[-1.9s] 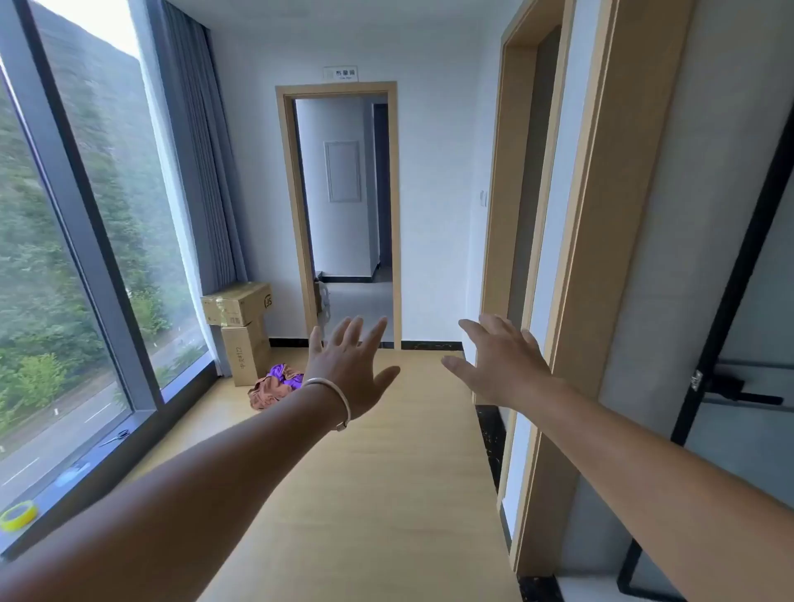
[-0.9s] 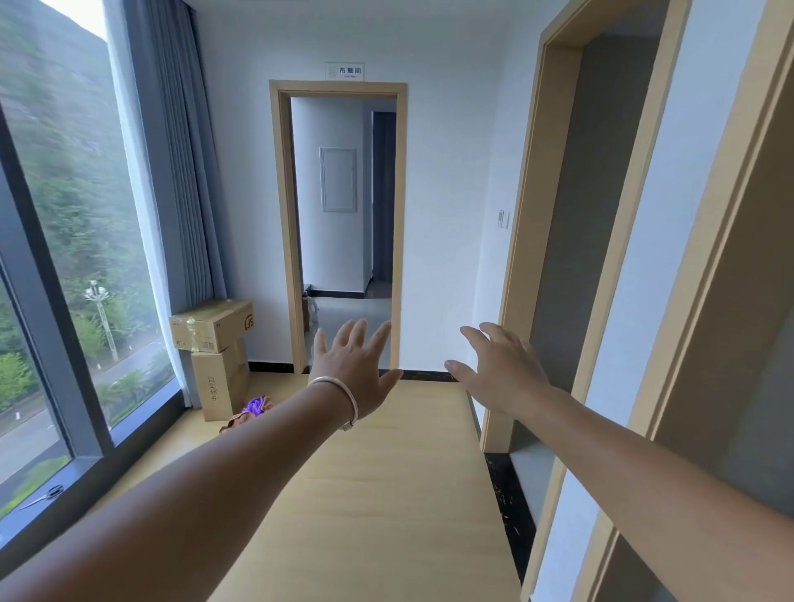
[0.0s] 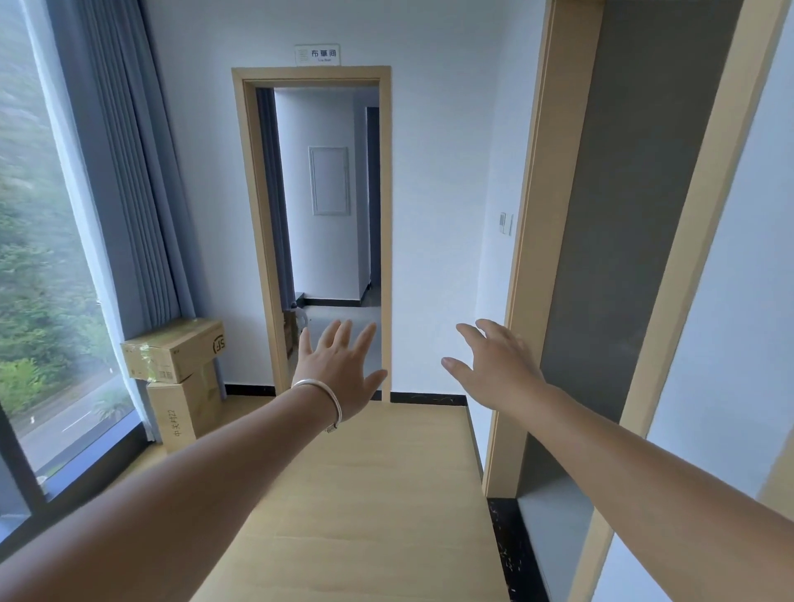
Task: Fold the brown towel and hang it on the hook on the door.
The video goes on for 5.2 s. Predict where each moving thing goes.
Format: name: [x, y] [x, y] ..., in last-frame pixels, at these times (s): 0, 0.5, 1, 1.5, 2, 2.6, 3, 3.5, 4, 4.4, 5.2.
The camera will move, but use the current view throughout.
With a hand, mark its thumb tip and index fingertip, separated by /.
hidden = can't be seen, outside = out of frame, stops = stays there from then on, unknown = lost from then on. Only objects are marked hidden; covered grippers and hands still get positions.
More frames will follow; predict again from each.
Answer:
left hand: [385, 364]/[373, 315] [367, 305]/[359, 273] [380, 291]/[374, 265] [408, 273]/[401, 251] [412, 260]/[408, 243] [401, 251]/[398, 238] [394, 250]/[388, 239] [340, 262]/[329, 252] [256, 301]/[239, 297] [229, 337]/[210, 340] [237, 421]/[226, 430]
right hand: [447, 354]/[461, 322] [410, 300]/[424, 281] [414, 287]/[424, 272] [439, 268]/[445, 256] [435, 258]/[441, 249] [421, 251]/[427, 243] [413, 246]/[415, 239] [356, 255]/[353, 248] [278, 285]/[270, 280] [246, 317]/[236, 314] [234, 399]/[218, 404]

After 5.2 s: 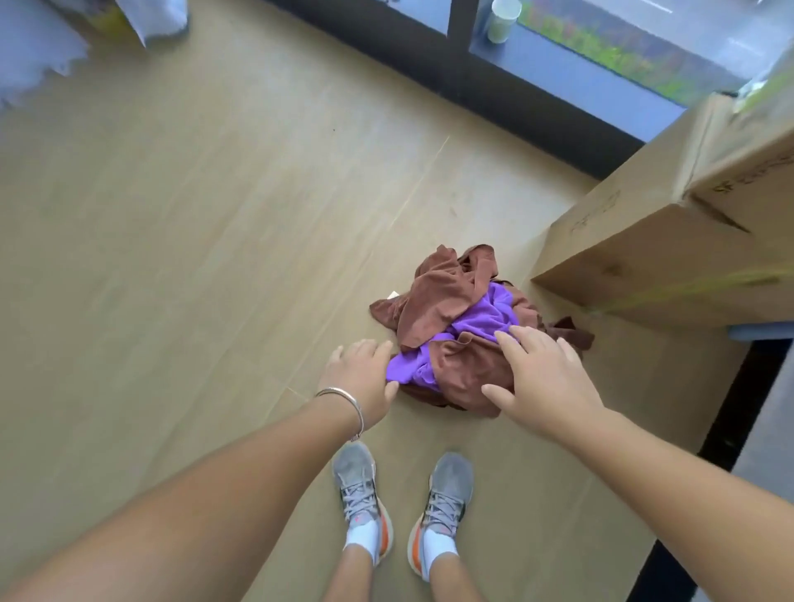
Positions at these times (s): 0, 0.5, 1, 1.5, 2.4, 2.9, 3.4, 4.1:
brown towel with white tag: [437, 294] [437, 294] [445, 282] [374, 239] [112, 458] [174, 477] [174, 477] [213, 468]
left hand: [396, 378]/[389, 341] [419, 348]/[413, 328] [391, 323]/[395, 316] [243, 218]/[260, 217] [44, 576]/[51, 562] outside outside/[185, 589] [226, 581]/[229, 562]
right hand: [482, 381]/[496, 326] [450, 322]/[444, 295] [475, 304]/[466, 297] [392, 199]/[399, 209] [119, 416]/[119, 407] [192, 576]/[152, 530] [253, 544]/[224, 519] [283, 492]/[276, 492]

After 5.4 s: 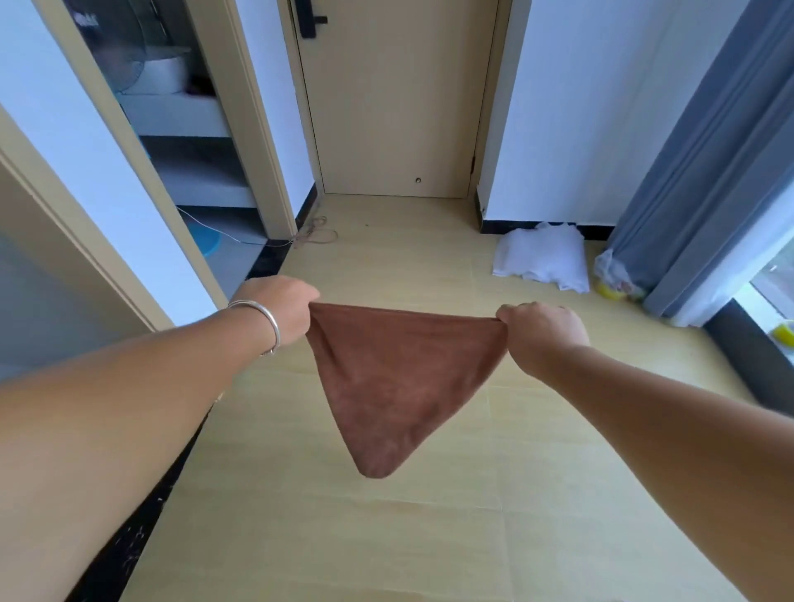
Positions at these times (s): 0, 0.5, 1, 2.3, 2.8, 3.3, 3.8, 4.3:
brown towel with white tag: [399, 375] [388, 456] outside outside [400, 568] [400, 568] [400, 556] outside
left hand: [291, 304]/[305, 309] [274, 501]/[304, 484] outside [349, 562]/[346, 541] [370, 553]/[369, 525] outside outside outside
right hand: [525, 321]/[504, 323] [508, 495]/[483, 485] outside [435, 547]/[431, 528] [420, 546]/[423, 520] outside outside outside/[468, 601]

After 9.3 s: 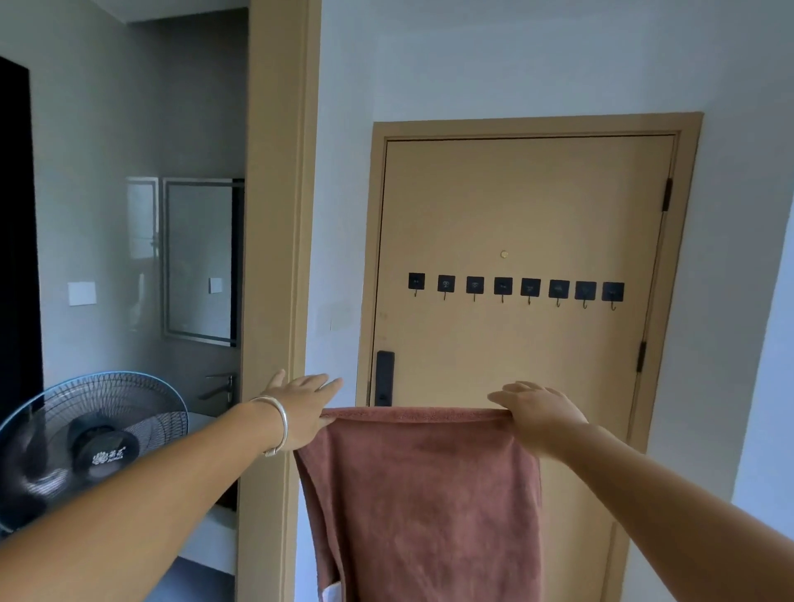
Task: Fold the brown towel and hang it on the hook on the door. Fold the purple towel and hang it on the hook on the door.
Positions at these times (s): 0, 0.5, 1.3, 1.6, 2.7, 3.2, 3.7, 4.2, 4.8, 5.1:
brown towel with white tag: [428, 503] [449, 361] [411, 322] [390, 304] [403, 281] [406, 299] [414, 288] [414, 288] hidden hidden
left hand: [332, 411]/[340, 373] [372, 340]/[376, 317] [378, 317]/[381, 304] [368, 304]/[374, 298] [405, 289]/[400, 289] [409, 324]/[412, 320] [406, 288]/[412, 283] [486, 303]/[492, 286] [588, 344]/[603, 322] [643, 397]/[670, 370]
right hand: [519, 412]/[487, 392] [499, 344]/[479, 330] [473, 322]/[456, 313] [456, 308]/[440, 299] [431, 291]/[425, 284] [417, 321]/[415, 310] [449, 298]/[445, 294] [522, 305]/[528, 293] [635, 363]/[654, 348] [672, 431]/[710, 418]

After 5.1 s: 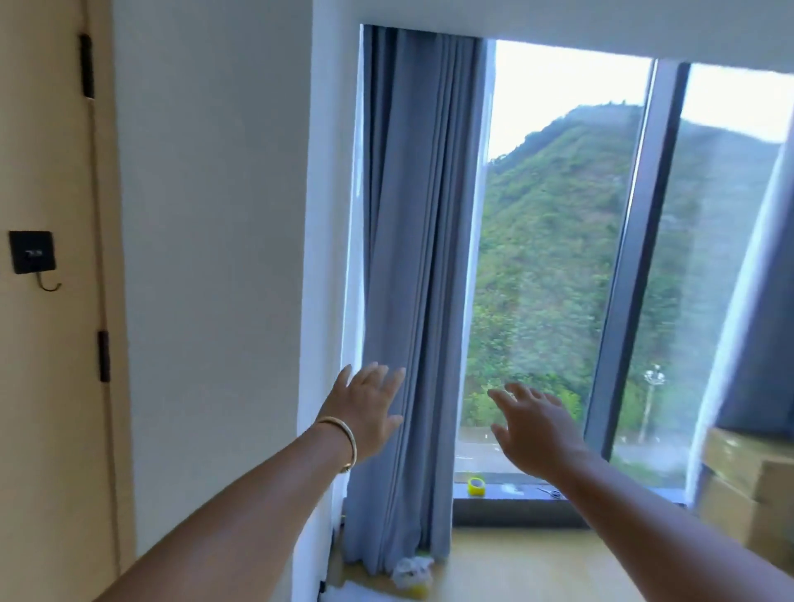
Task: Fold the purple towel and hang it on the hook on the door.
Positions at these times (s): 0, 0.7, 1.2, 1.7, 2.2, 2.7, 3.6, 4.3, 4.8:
left hand: [399, 409]/[400, 361] outside outside outside outside outside outside outside outside
right hand: [491, 423]/[489, 390] outside outside unknown

